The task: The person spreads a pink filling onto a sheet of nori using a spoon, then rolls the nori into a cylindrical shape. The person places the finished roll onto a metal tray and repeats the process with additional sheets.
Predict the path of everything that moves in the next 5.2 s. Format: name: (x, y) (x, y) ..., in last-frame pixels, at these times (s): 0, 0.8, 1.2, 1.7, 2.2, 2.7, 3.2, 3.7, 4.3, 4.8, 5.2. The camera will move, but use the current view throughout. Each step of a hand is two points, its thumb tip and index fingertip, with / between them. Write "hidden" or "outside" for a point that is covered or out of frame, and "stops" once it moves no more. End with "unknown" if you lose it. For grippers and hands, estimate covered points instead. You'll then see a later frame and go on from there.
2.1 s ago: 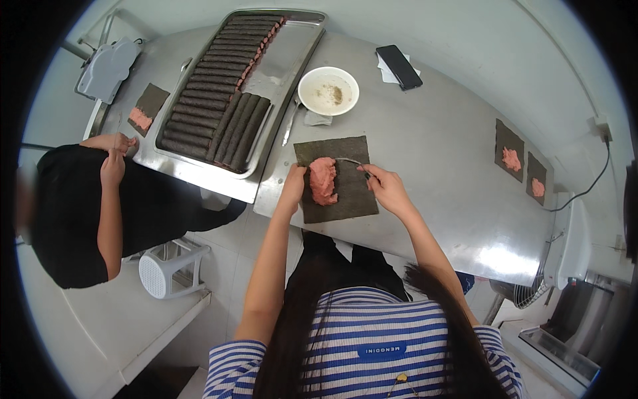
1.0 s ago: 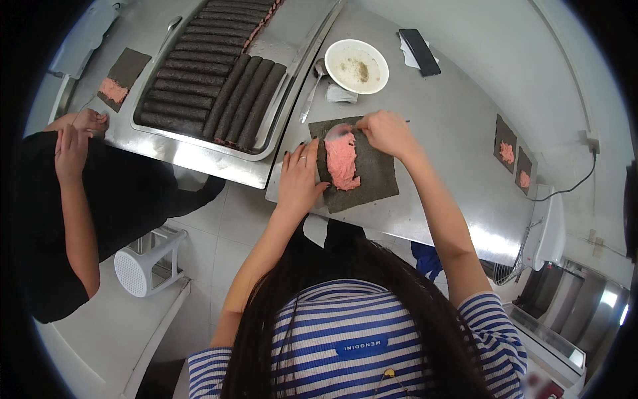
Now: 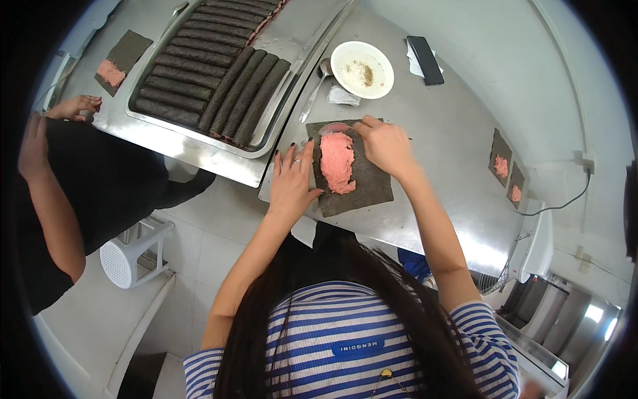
metal spoon: (351, 127) (358, 133) (352, 183) (362, 199) (351, 148) (354, 148) (344, 153) (347, 146) (355, 158) (345, 140) (349, 131)
right hand: (368, 141)/(361, 134) (372, 149)/(370, 143) (367, 191)/(366, 186) (377, 204)/(371, 192) (363, 161)/(358, 152) (372, 154)/(363, 148) (357, 165)/(358, 160) (362, 160)/(360, 154) (374, 164)/(366, 159) (361, 145)/(354, 141) (363, 143)/(360, 141)

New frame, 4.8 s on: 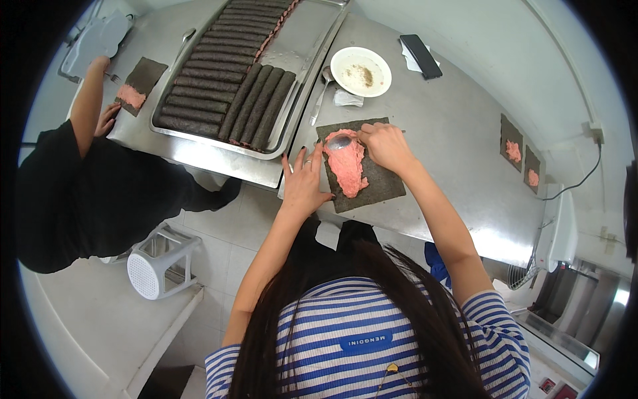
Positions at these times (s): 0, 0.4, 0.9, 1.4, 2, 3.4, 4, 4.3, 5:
metal spoon: (355, 139) (357, 129) (348, 128) (366, 131) (376, 136) (355, 116) (362, 140) (353, 128) (356, 159)
right hand: (370, 141)/(363, 138) (371, 139)/(368, 137) (356, 133)/(361, 134) (383, 134)/(378, 132) (389, 148)/(381, 139) (369, 123)/(368, 122) (381, 143)/(372, 140) (372, 130)/(363, 126) (371, 163)/(367, 158)

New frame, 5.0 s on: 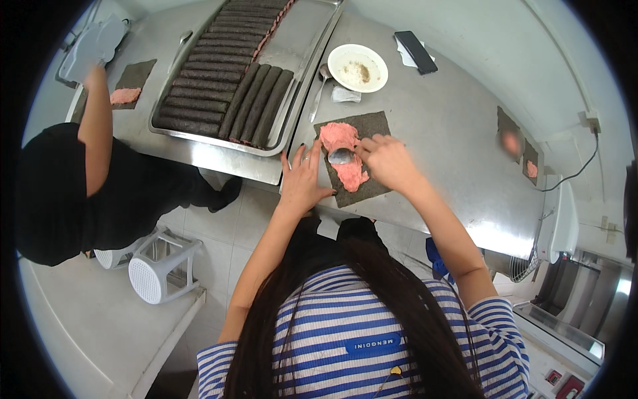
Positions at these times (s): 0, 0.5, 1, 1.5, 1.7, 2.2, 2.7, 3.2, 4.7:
metal spoon: (356, 154) (350, 141) (355, 147) (344, 138) (351, 130) (358, 139) (363, 140) (373, 151) (362, 181)
nori sheet with pink filling: (358, 159) (357, 158) (357, 157) (358, 157) (357, 156) (353, 154) (346, 153) (358, 156) (360, 156)
left hand: (331, 192)/(316, 140) (326, 182)/(310, 129) (326, 183)/(310, 129) (326, 182)/(311, 129) (327, 182)/(311, 128) (326, 180)/(312, 131) (318, 180)/(307, 132) (334, 161)/(300, 138) (330, 195)/(323, 181)
right hand: (371, 158)/(367, 152) (363, 148)/(361, 143) (373, 150)/(363, 144) (360, 148)/(350, 140) (365, 141)/(357, 133) (366, 150)/(357, 138) (371, 154)/(365, 141) (381, 160)/(373, 150) (375, 198)/(372, 185)

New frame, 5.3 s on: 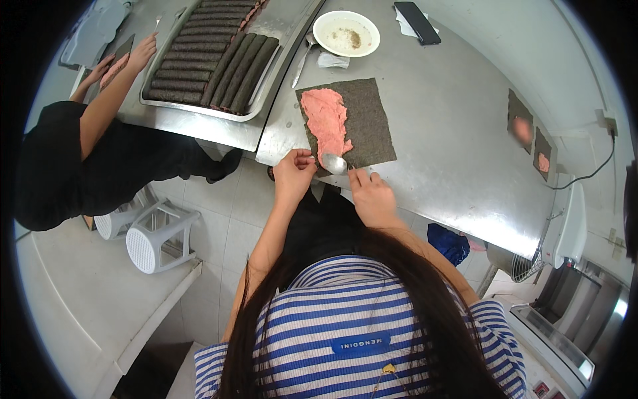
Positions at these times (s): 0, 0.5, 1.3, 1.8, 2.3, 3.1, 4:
metal spoon: (348, 169) (349, 133) (340, 128) (337, 120) (333, 108) (331, 88) (352, 78)
left hand: (313, 164)/(309, 155) (314, 164)/(311, 155) (317, 167)/(314, 148) (316, 168)/(312, 142) (316, 167)/(311, 141) (315, 170)/(310, 141) (145, 160)/(128, 130)
right hand: (356, 188)/(355, 171) (371, 146)/(358, 133) (359, 136)/(349, 128) (351, 123)/(342, 116) (347, 118)/(336, 109) (348, 95)/(341, 93) (357, 84)/(342, 74)

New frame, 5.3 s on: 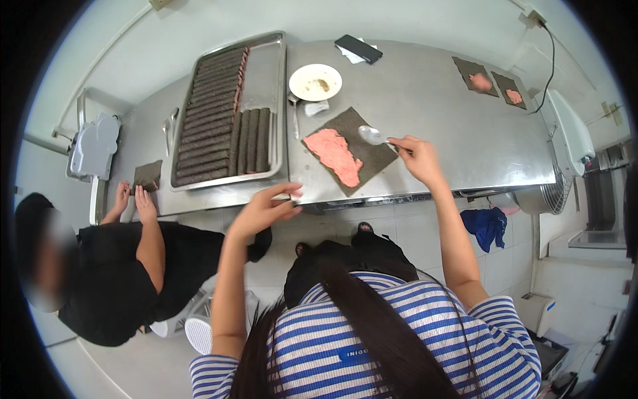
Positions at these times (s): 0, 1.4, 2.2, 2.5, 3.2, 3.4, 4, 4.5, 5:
metal spoon: (385, 141) (332, 122) (369, 170) (377, 167) (357, 166) (360, 174) (369, 173) (372, 172) (350, 155)
left hand: (290, 203)/(298, 188) (337, 192)/(329, 181) (336, 190)/(331, 185) (334, 190)/(331, 186) (334, 195)/(330, 188) stops
right hand: (402, 150)/(391, 140) (347, 120)/(335, 121) (388, 171)/(374, 169) (394, 167)/(382, 164) (373, 169)/(362, 162) (375, 180)/(369, 173) (382, 178)/(376, 173) (386, 174)/(376, 170) (368, 157)/(356, 157)

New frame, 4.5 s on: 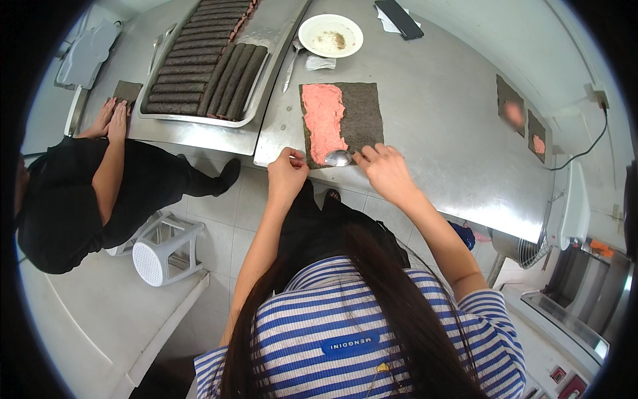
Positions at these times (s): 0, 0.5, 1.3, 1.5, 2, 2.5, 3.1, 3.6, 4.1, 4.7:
metal spoon: (353, 158) (337, 130) (340, 160) (344, 160) (364, 144) (366, 156) (364, 137) (395, 142) (357, 118) (352, 147)
nori sheet with pink filling: (342, 123) (342, 123) (342, 124) (341, 123) (341, 124) (339, 125) (327, 120) (332, 119) (340, 124) (340, 123)
left hand: (304, 165)/(299, 158) (303, 166)/(299, 157) (302, 166)/(295, 158) (303, 167)/(296, 159) (304, 166)/(299, 158) (301, 166)/(296, 159) (295, 143)/(289, 132) (298, 122)/(301, 127) (303, 144)/(300, 137) (302, 155)/(303, 143)
right hand: (368, 166)/(359, 157) (355, 140)/(342, 133) (356, 170)/(347, 159) (359, 171)/(353, 163) (386, 150)/(369, 143) (384, 165)/(374, 157) (372, 149)/(365, 138) (407, 155)/(399, 141) (380, 122)/(362, 116) (375, 153)/(355, 149)

